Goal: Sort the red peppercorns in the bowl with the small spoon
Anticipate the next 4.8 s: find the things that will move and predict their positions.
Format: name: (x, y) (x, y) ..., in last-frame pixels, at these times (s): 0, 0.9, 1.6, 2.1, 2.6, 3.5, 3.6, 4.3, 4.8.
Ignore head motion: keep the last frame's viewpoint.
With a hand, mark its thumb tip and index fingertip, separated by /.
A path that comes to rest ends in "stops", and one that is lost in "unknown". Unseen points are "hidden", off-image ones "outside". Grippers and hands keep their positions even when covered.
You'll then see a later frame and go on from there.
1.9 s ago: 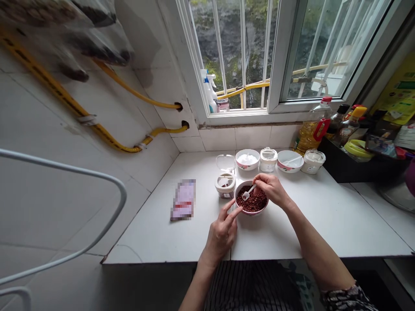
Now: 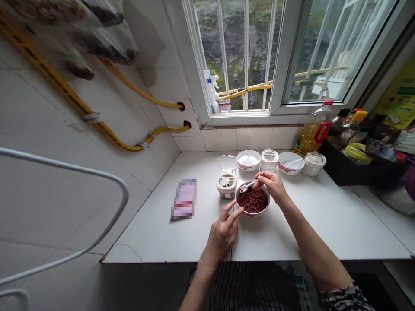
small white plastic spoon: (248, 186) (246, 197) (249, 193) (237, 180) (247, 191) (248, 193) (248, 192) (248, 191) (234, 181)
right hand: (255, 176)/(254, 179) (251, 187)/(249, 193) (255, 183)/(253, 186) (244, 180)/(238, 180) (254, 184)/(250, 189) (255, 183)/(252, 187) (256, 184)/(252, 188) (256, 182)/(253, 184) (242, 182)/(235, 184)

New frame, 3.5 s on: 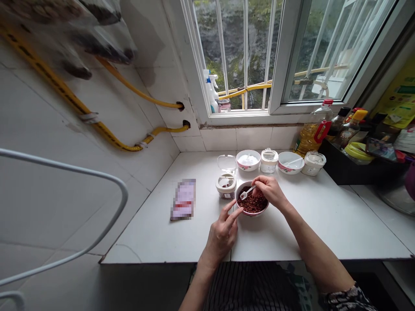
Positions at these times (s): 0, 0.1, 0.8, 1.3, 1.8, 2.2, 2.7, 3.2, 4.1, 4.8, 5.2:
small white plastic spoon: (247, 193) (248, 192) (247, 191) (233, 181) (250, 198) (251, 195) (250, 196) (248, 196) (248, 193) (236, 181) (249, 187)
right hand: (255, 183)/(252, 187) (255, 184)/(252, 188) (255, 181)/(253, 184) (242, 182)/(235, 184) (256, 189)/(253, 196) (256, 187)/(253, 191) (256, 187)/(253, 192) (252, 188)/(250, 193) (254, 184)/(252, 188) (244, 183)/(237, 183) (257, 180)/(253, 184)

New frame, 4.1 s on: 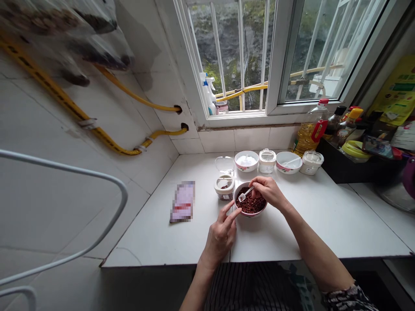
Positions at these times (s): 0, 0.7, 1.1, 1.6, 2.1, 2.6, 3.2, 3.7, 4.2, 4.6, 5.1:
small white plastic spoon: (246, 194) (234, 182) (247, 188) (244, 195) (245, 194) (243, 182) (240, 179) (244, 194) (243, 197) (244, 196) (245, 194)
right hand: (252, 185)/(250, 188) (241, 184)/(235, 184) (254, 180)/(251, 185) (251, 185)/(248, 189) (254, 184)/(251, 187) (252, 175)/(251, 177) (252, 178)/(246, 178) (251, 186)/(247, 190) (251, 188)/(247, 193) (252, 186)/(248, 190) (254, 184)/(251, 186)

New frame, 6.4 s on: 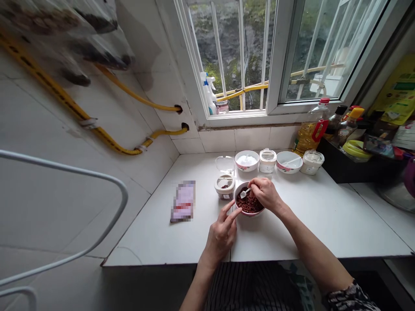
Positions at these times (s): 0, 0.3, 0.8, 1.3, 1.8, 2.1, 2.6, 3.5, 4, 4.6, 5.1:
small white plastic spoon: (246, 192) (244, 194) (244, 192) (244, 188) (234, 182) (243, 180) (245, 195) (245, 191) (238, 179) (241, 177) (255, 188)
right hand: (252, 185)/(247, 191) (249, 187)/(245, 194) (252, 185)/(248, 189) (252, 181)/(249, 184) (242, 183)/(235, 183) (252, 177)/(248, 178) (251, 188)/(247, 193) (253, 183)/(250, 185) (248, 173)/(247, 175) (249, 175)/(246, 176) (260, 180)/(257, 187)

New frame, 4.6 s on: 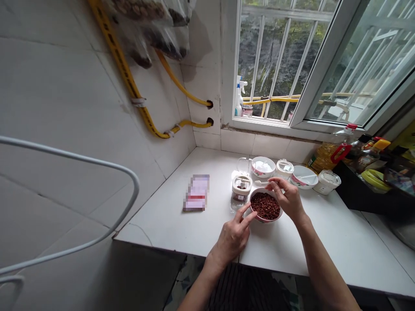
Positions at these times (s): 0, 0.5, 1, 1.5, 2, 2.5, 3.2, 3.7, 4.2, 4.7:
small white plastic spoon: (262, 182) (273, 196) (267, 195) (265, 197) (267, 195) (265, 198) (267, 197) (268, 188) (255, 180) (267, 196)
right hand: (271, 182)/(266, 183) (278, 189)/(274, 196) (274, 189)/(271, 198) (270, 187)/(269, 195) (276, 183)/(274, 190) (271, 187)/(269, 194) (273, 187)/(271, 193) (278, 178)/(275, 184) (266, 183)/(259, 183) (272, 190)/(269, 196)

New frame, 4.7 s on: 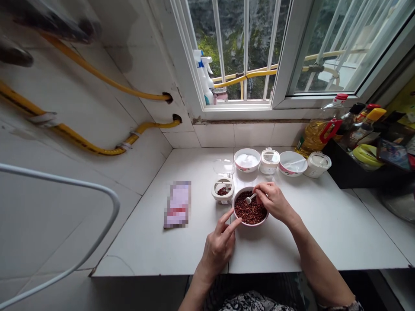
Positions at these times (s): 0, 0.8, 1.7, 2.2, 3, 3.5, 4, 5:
small white plastic spoon: (252, 197) (249, 200) (251, 197) (243, 185) (245, 198) (249, 196) (249, 197) (240, 185)
right hand: (256, 189)/(254, 196) (254, 189)/(253, 195) (258, 185)/(257, 190) (256, 176)/(253, 180) (253, 190)/(250, 197) (257, 186)/(254, 193) (255, 187)/(253, 194) (253, 185)/(247, 186)

